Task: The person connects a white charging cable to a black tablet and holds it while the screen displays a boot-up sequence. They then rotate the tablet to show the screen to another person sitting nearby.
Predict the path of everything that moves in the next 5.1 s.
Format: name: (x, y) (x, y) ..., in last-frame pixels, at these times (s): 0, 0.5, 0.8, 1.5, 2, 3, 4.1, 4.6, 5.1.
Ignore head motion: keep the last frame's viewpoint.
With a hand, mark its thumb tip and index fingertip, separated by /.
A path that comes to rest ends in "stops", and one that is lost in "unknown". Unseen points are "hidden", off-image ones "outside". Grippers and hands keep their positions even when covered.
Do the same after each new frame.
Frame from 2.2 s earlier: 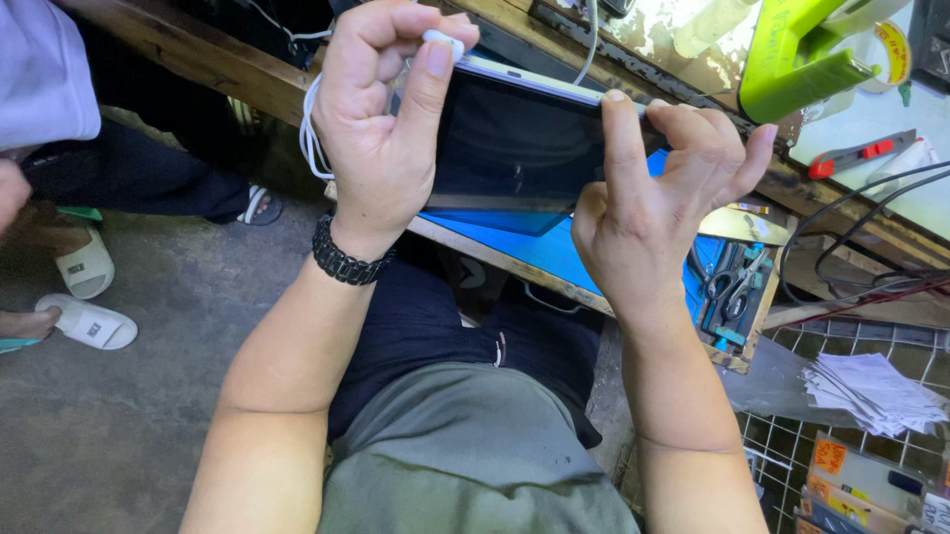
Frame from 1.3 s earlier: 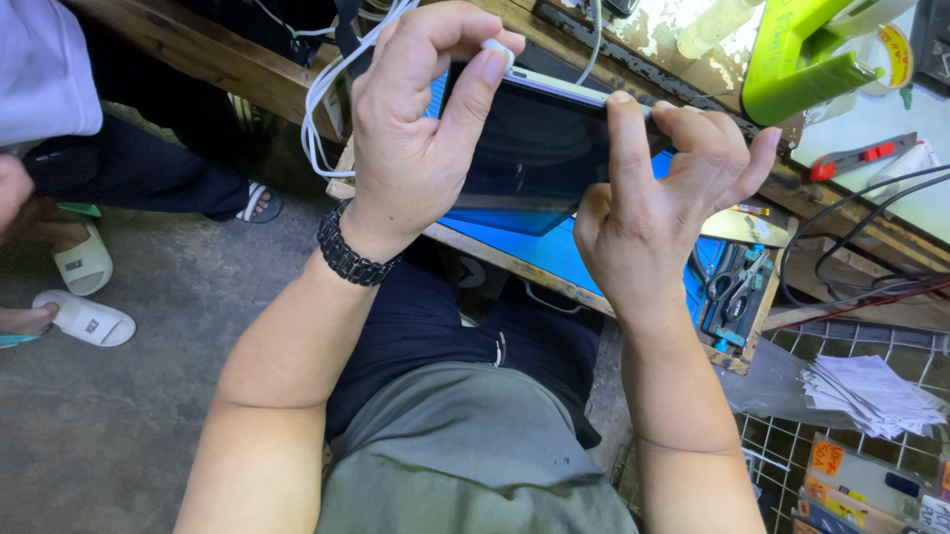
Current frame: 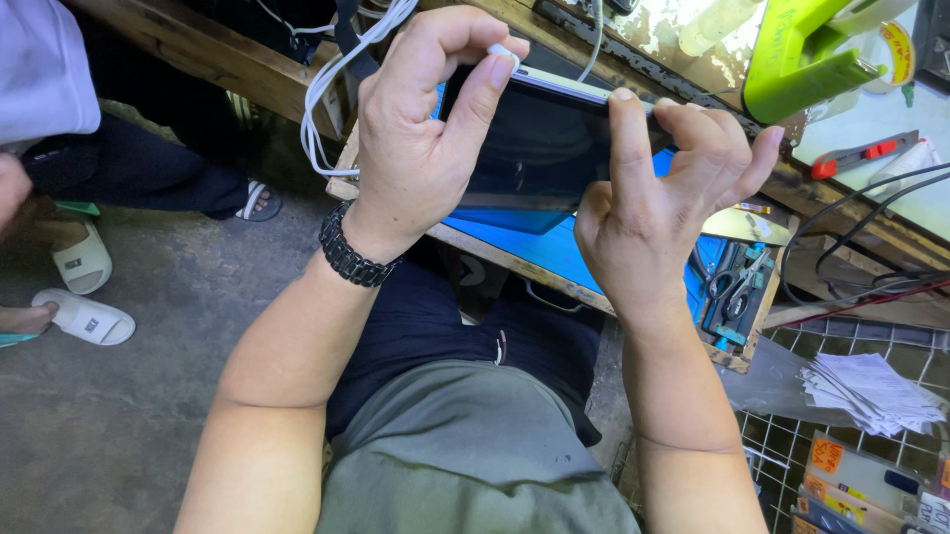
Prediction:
black tablet: (534, 144) (531, 141) (528, 140) (491, 110) (480, 86) (512, 81) (516, 78) (517, 69) (521, 69)
small white plug with metal tip: (503, 55) (497, 56) (489, 55) (404, 40) (398, 55) (419, 53) (425, 51) (421, 42) (429, 28)
left hand: (504, 58)/(495, 45) (499, 59)/(490, 43) (490, 58)/(482, 43) (406, 52)/(389, 34) (398, 69)/(376, 40) (416, 66)/(392, 37) (421, 64)/(401, 31) (419, 55)/(399, 29) (428, 34)/(410, 17)
right hand: (636, 196)/(620, 104) (627, 193)/(616, 95) (622, 193)/(615, 97) (594, 115)/(555, 24) (582, 75)/outside (572, 78)/outside (566, 84)/outside (553, 84)/outside (556, 77)/outside

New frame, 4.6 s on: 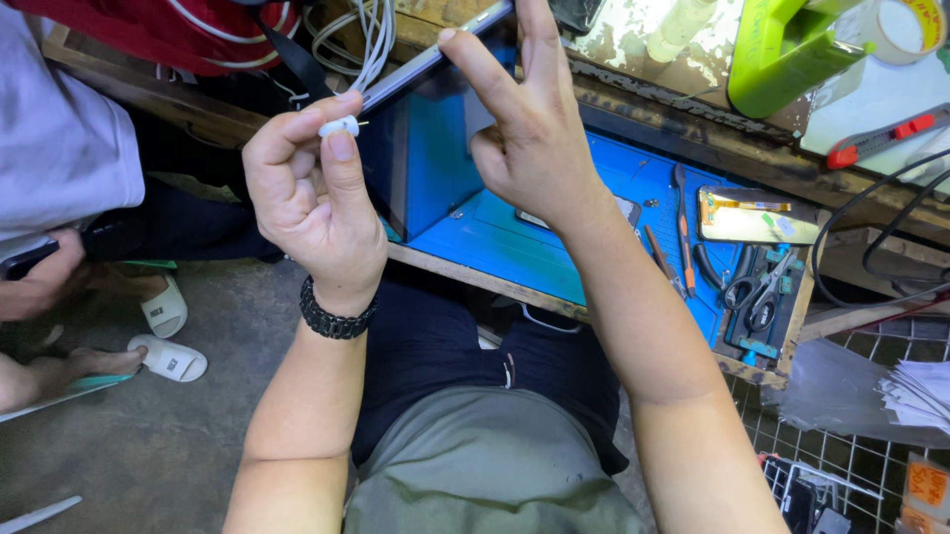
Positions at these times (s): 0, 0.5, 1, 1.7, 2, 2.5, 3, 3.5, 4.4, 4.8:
black tablet: (439, 126) (442, 126) (452, 131) (454, 132) (455, 131) (457, 133) (466, 129) (470, 132) (476, 130) (465, 133)
left hand: (338, 137)/(317, 120) (339, 120)/(324, 110) (410, 98)/(433, 60) (430, 83)/(444, 65) (423, 78)/(443, 54) (411, 77)/(440, 46) (405, 63)/(433, 46) (400, 56)/(439, 37) (408, 61)/(446, 41) (393, 65)/(430, 42)
right hand: (494, 124)/(454, 45) (497, 117)/(457, 46) (504, 126)/(462, 54) (506, 127)/(464, 50) (504, 127)/(465, 48) (586, 177)/(578, 96) (649, 196)/(639, 137) (645, 203)/(631, 151) (633, 206)/(619, 159) (640, 205)/(626, 157)

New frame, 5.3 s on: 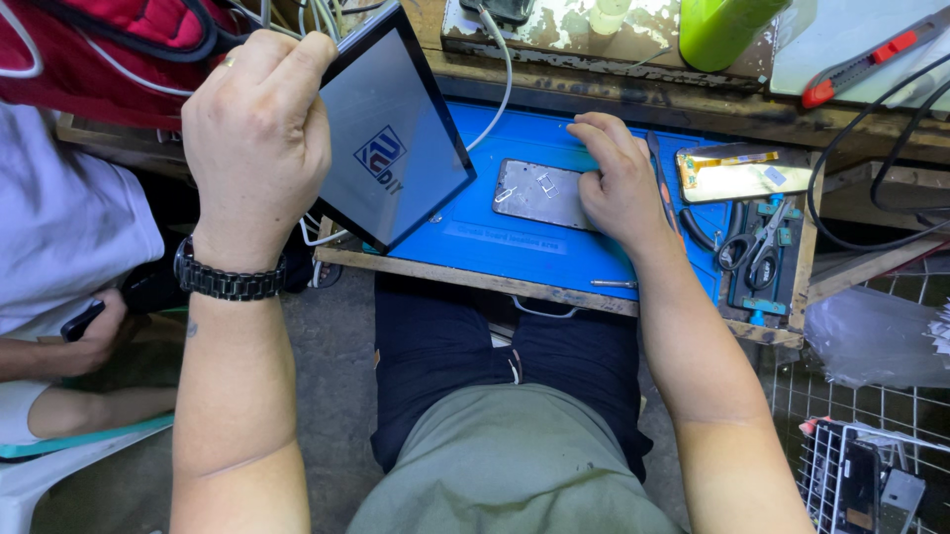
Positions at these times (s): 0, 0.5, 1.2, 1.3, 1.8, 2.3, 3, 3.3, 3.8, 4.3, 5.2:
black tablet: (382, 136) (384, 136) (383, 137) (381, 136) (386, 136) (392, 135) (396, 135) stops
left hand: (294, 81)/(327, 56) (295, 82)/(327, 53) (306, 79)/(332, 52) (304, 77)/(334, 50) (304, 79)/(336, 52) (293, 86)/(336, 49) (296, 86)/(341, 55) (299, 89)/(339, 56) (301, 87)/(345, 54) stops
right hand: (597, 174)/(572, 129) (595, 175)/(571, 133) (586, 160)/(561, 114) (580, 157)/(552, 110) (624, 147)/(608, 102) (628, 141)/(613, 95) (623, 143)/(605, 102) (623, 145)/(606, 102) (621, 146)/(602, 104) stops

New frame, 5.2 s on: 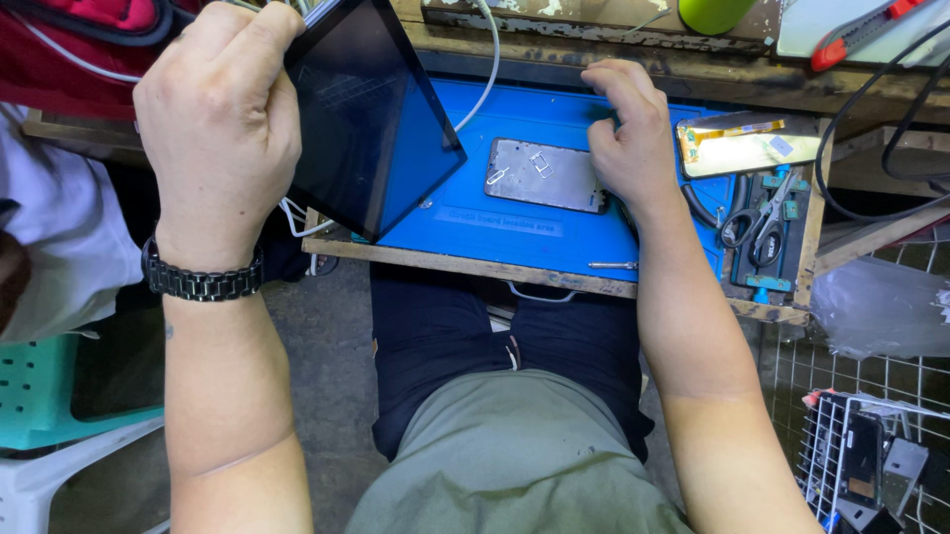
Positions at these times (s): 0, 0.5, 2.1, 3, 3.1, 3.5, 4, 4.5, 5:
right hand: (609, 125)/(588, 79) (609, 125)/(588, 79) (609, 124)/(589, 78) (610, 122)/(589, 76) (610, 121)/(589, 75) (609, 122)/(589, 74) (609, 120)/(588, 75) (607, 120)/(587, 74) (522, 75)/(478, 19)

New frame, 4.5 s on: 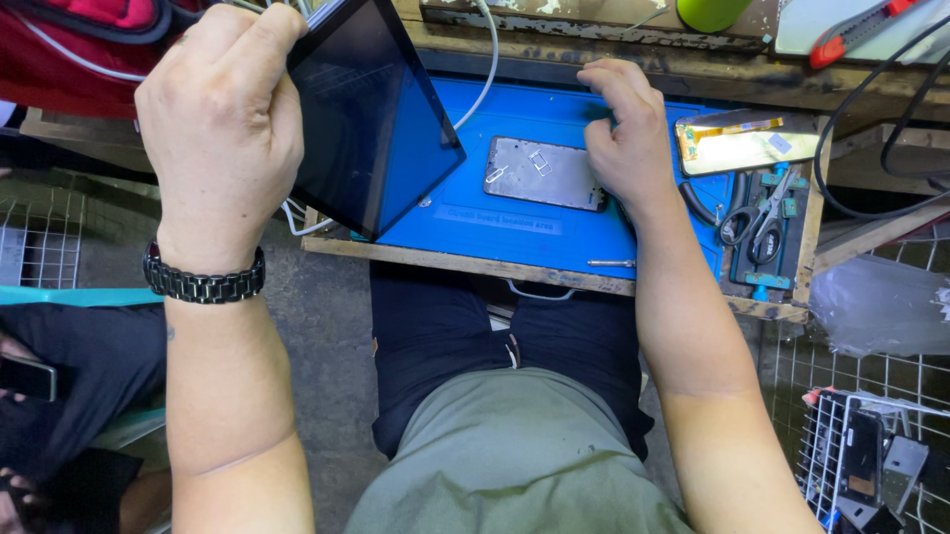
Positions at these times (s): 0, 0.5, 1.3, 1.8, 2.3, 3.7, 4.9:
left hand: (256, 74)/(295, 32) (265, 78)/(302, 38) (262, 78)/(302, 32) (260, 79)/(295, 29) (266, 79)/(300, 37) (283, 76)/(315, 29) (281, 79)/(311, 32)
right hand: (606, 123)/(584, 78) (518, 80)/(473, 25) (490, 71)/(431, 13) (526, 100)/(489, 49) (491, 71)/(439, 5) (441, 71)/(357, 15) (439, 71)/(354, 18)

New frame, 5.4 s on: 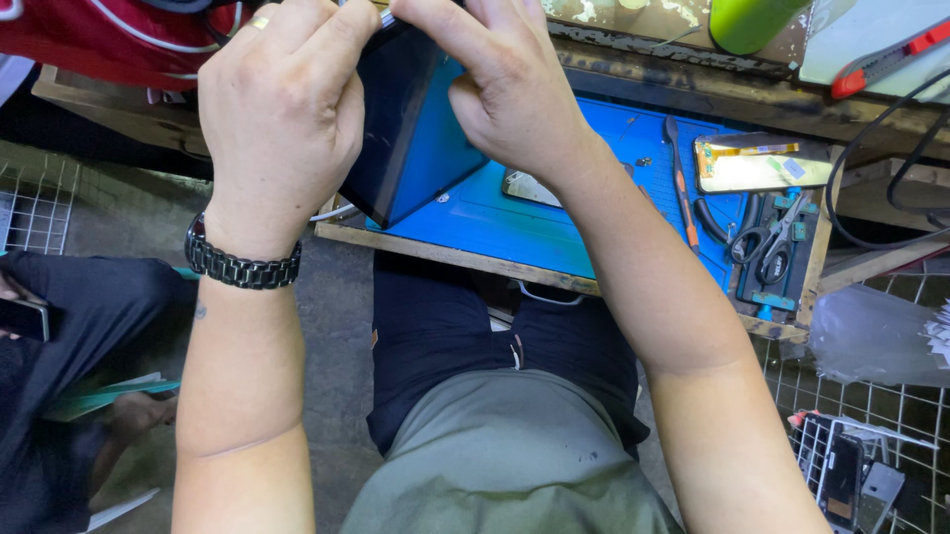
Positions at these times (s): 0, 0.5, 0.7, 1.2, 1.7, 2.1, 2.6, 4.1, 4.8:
left hand: (329, 65)/(372, 18) (329, 50)/(349, 14) (316, 35)/(335, 12) (310, 7)/outside outside (365, 6)/(359, 10) (370, 12)/(361, 6) (365, 7)/(362, 5) (357, 8)/(356, 2)
right hand: (480, 72)/(408, 9) (480, 83)/outside (482, 80)/outside (470, 82)/(433, 18) (470, 86)/(437, 19) (470, 84)/(437, 19) (472, 85)/(437, 17) (478, 83)/(440, 7) (482, 86)/(441, 6)

